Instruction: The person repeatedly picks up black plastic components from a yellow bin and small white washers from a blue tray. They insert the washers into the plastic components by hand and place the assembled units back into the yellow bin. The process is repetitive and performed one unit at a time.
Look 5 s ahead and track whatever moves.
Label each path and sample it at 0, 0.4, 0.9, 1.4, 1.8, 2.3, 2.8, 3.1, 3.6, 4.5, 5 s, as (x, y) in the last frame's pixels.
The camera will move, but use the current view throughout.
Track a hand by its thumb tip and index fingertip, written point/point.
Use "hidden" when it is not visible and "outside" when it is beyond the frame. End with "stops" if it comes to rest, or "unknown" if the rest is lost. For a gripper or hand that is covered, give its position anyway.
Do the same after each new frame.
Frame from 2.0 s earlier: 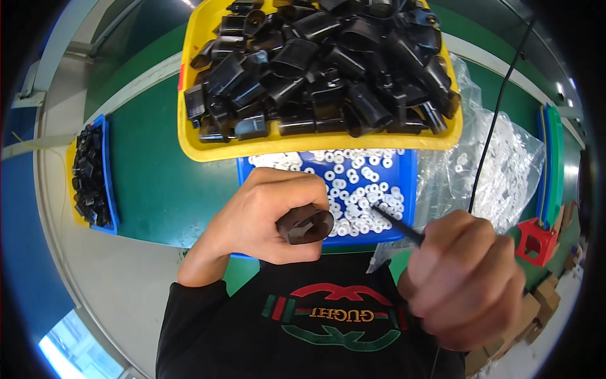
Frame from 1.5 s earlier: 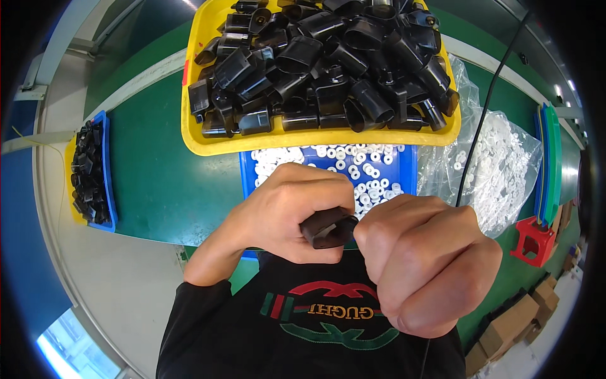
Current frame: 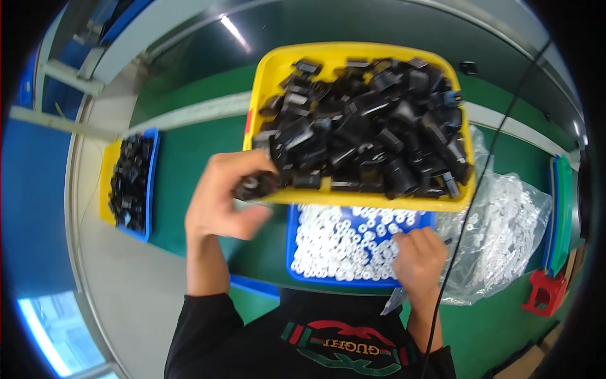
thin black rod tool: hidden (426, 231) (430, 234) (436, 236) (439, 238) (440, 238) (440, 235) (407, 271) (387, 275) (397, 281) (392, 284)
black plastic shell: (255, 187) (252, 88) (252, 55) hidden hidden hidden hidden hidden hidden hidden hidden
black plastic shell: hidden hidden hidden hidden hidden (417, 82) (350, 240) (339, 236) (345, 247) (361, 250) (358, 251)
small white washer: hidden hidden hidden hidden hidden hidden hidden (378, 246) (337, 266) hidden hidden
left hand: (269, 206)/(264, 182) (230, 73)/(224, 68) (254, 63)/(250, 48) (389, 75)/(395, 49) (444, 117)/(449, 106) (406, 94)/(416, 77) (329, 261)/(348, 217) (336, 255)/(345, 230) (340, 269)/(345, 220) (329, 254)/(330, 231) (327, 252)/(322, 242)
right hand: (402, 247)/(400, 240) (380, 235)/(385, 233) (382, 237)/(389, 238) (387, 238)/(392, 240) (385, 234)/(393, 236) (386, 234)/(392, 235) (382, 239)/(391, 233) (373, 255)/(385, 243) (346, 267)/(353, 230) (358, 269)/(369, 242) (355, 271)/(365, 245)

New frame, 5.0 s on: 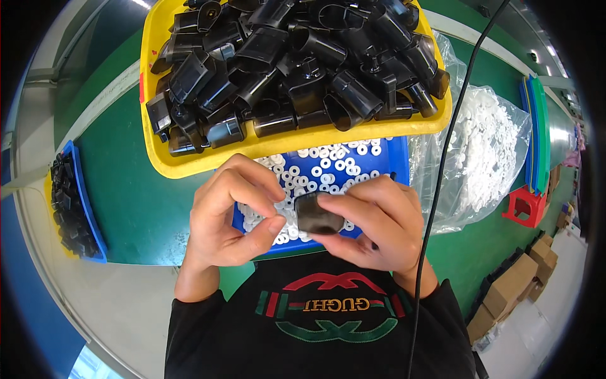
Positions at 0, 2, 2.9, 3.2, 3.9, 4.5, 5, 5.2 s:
thin black rod tool: (375, 245) hidden (408, 174) (404, 173) (412, 177) (385, 222) (393, 269) (376, 253)
black plastic shell: (319, 213) (292, 224) (128, 36) (155, 7) outside hidden hidden hidden
black plastic shell: hidden hidden hidden hidden (201, 16) (253, 222) (303, 211) (303, 215)
small white washer: hidden hidden hidden hidden hidden (350, 197) (330, 249) (309, 211)
left hand: (279, 219)/(266, 210) (310, 236)/(300, 212) (143, 34)/(127, 31) (163, 6)/(151, 3) (209, 21)/outside (255, 255)/(250, 182) (306, 233)/(284, 193) (308, 234)/(284, 198)
right hand: (322, 234)/(327, 202) (311, 270)/(344, 266) (343, 179)/(338, 163) (336, 184)/(337, 176) (348, 189)/(356, 189) (351, 200)/(355, 187) (311, 266)/(325, 235) (307, 246)/(312, 203)

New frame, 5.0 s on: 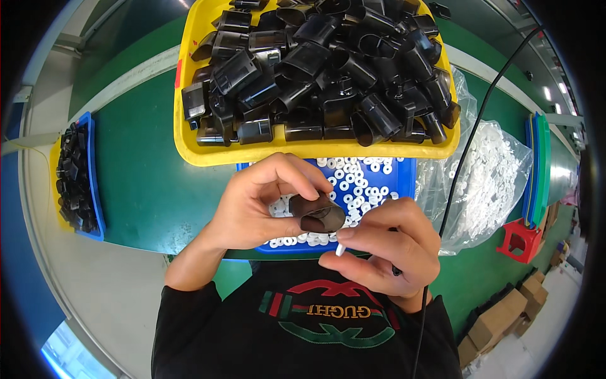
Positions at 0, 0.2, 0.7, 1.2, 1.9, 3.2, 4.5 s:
thin black rod tool: (396, 271) (381, 256) (372, 255) (335, 228) (306, 212) (409, 189) (399, 184)
black plastic shell: (317, 213) (314, 215) (306, 215) (303, 217) (297, 217) (197, 157) outside
small white washer: (341, 248) (323, 214) hidden hidden hidden (199, 163) hidden
left hand: (317, 235)/(303, 194) (318, 236)/(303, 198) (324, 239)/(328, 200) (316, 231)/(323, 207) (325, 236)/(323, 209) (172, 197)/(235, 121) (239, 27)/(230, 14)
right hand: (320, 265)/(340, 233) (317, 246)/(331, 203) (318, 237)/(321, 207) (425, 297)/(436, 299) (323, 262)/(351, 271) (347, 192)/(344, 179) (337, 189)/(338, 183)

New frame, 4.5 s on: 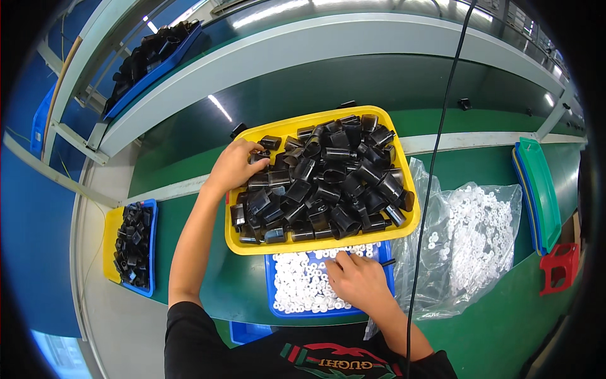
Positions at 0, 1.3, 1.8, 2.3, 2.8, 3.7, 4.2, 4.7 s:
thin black rod tool: (386, 263) (355, 302) (330, 301) (335, 296) (318, 282) (284, 275) (287, 277) (291, 280)
black plastic shell: (259, 156) (295, 271) (307, 280) (306, 282) (289, 287) (298, 291) (290, 287) (291, 288)
small white washer: hidden (332, 286) (304, 291) hidden hidden hidden hidden (286, 284)
left hand: (265, 161)/(259, 150) (299, 287)/(296, 266) (304, 294)/(309, 273) (310, 300)/(306, 277) (313, 295)/(298, 280) (313, 297)/(307, 283) (309, 302)/(305, 284) (307, 298)/(303, 285)
right hand: (338, 273)/(337, 269) (328, 291)/(327, 279) (302, 302)/(298, 280) (307, 300)/(302, 273) (343, 307)/(345, 322) (294, 296)/(304, 306) (284, 291)/(297, 304) (303, 312)/(320, 314)

